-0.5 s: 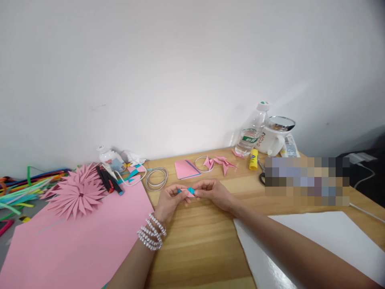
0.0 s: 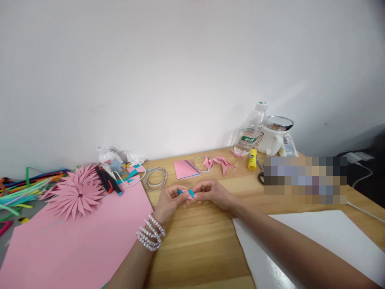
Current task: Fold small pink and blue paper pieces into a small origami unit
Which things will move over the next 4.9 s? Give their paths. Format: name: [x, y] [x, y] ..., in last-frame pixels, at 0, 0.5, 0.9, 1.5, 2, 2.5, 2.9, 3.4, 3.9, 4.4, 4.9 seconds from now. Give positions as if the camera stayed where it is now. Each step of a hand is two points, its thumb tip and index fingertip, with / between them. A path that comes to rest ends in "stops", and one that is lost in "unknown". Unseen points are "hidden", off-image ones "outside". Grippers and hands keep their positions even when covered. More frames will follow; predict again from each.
left hand: [191, 194]/[190, 194] [194, 196]/[189, 191] [195, 198]/[188, 185] [196, 197]/[190, 191] [197, 198]/[189, 191] [196, 198]/[189, 191] [192, 193]/[183, 185] [192, 192]/[188, 191] [192, 193]/[190, 192] [195, 200]/[190, 191] [196, 200]/[190, 195]
right hand: [195, 198]/[192, 196] [193, 193]/[196, 196] [191, 193]/[193, 196] [191, 193]/[195, 197] [191, 193]/[194, 198] [191, 193]/[193, 198] [191, 191]/[194, 196] [191, 190]/[193, 195] [191, 192]/[193, 195] stops

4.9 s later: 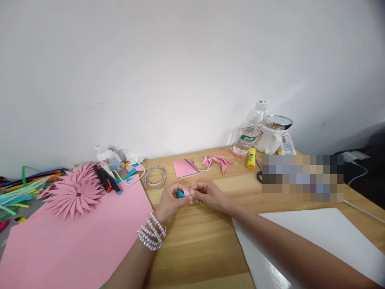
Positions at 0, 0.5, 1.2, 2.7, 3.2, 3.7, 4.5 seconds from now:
small pink and blue origami piece: [183, 193] [185, 193] [184, 191] [186, 201] [188, 201] [189, 196] [190, 194]
left hand: [196, 199]/[190, 194] [194, 199]/[189, 196] [189, 190]/[187, 188] [193, 204]/[188, 201] [194, 202]/[190, 201] [195, 199]/[191, 196] [192, 190]/[192, 193]
right hand: [190, 192]/[193, 198] [189, 193]/[193, 199] [193, 194]/[189, 191] [192, 203]/[192, 206] [195, 204]/[196, 202] [194, 198]/[195, 194] [192, 194]/[193, 188]

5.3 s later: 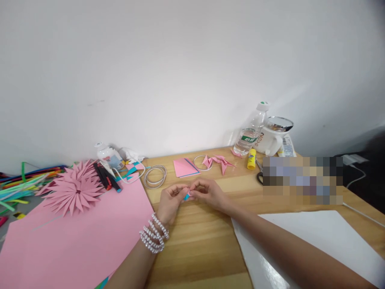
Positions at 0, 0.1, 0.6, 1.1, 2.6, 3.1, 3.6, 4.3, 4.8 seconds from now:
left hand: [191, 190]/[190, 189] [191, 189]/[189, 189] [191, 190]/[189, 190] [190, 190]/[189, 189] [187, 197]/[189, 191] [188, 197]/[190, 190] [189, 196]/[190, 189] [191, 195]/[190, 195] [194, 197]/[189, 193]

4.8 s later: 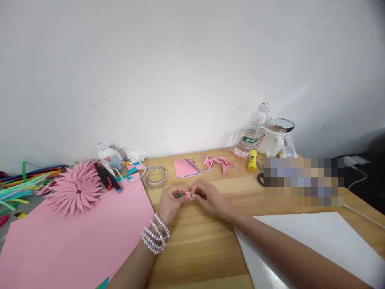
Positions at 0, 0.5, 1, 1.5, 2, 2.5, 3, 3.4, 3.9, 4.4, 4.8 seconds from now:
small pink and blue origami piece: [188, 196] [189, 195] [190, 196] [189, 195] [188, 194] [186, 192] [188, 187] [187, 191] [187, 193] [186, 190] [188, 193]
left hand: [195, 198]/[190, 194] [194, 195]/[190, 193] [193, 192]/[190, 193] [191, 191]/[189, 191] [191, 189]/[188, 189] [191, 188]/[186, 186] [183, 181]/[184, 179] [191, 190]/[186, 183] [193, 194]/[186, 179] [191, 191]/[192, 196] [182, 194]/[189, 189]
right hand: [194, 196]/[193, 197] [194, 197]/[193, 193] [192, 195]/[193, 192] [192, 193]/[194, 196] [191, 193]/[192, 194] [190, 191]/[193, 196] [192, 182]/[194, 190] [191, 187]/[196, 195] [190, 189]/[192, 195] [192, 188]/[192, 189] [195, 193]/[189, 192]

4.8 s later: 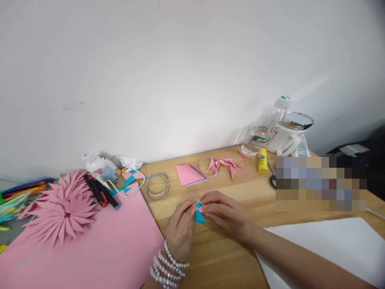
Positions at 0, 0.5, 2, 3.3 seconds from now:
small pink and blue origami piece: [199, 213] [200, 211] [202, 202] [195, 200]
left hand: [192, 212]/[200, 206] [194, 211]/[201, 206] [203, 205]/[204, 205] [200, 203]/[199, 208]
right hand: [208, 212]/[202, 213] [206, 210]/[200, 211] [205, 199]/[205, 204] [204, 206]/[200, 206]

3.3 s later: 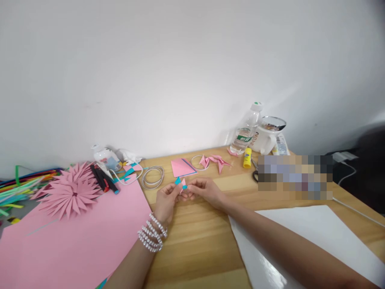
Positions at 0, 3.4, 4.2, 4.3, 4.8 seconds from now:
small pink and blue origami piece: [182, 184] [190, 182] [183, 186] stops
left hand: [185, 186]/[185, 191] [173, 187]/[167, 179] [185, 185]/[184, 188] [186, 185]/[185, 189] [187, 187]/[187, 193]
right hand: [188, 188]/[186, 191] [193, 183]/[192, 178] [190, 187]/[186, 188] [190, 189]/[186, 189] [191, 188]/[188, 192]

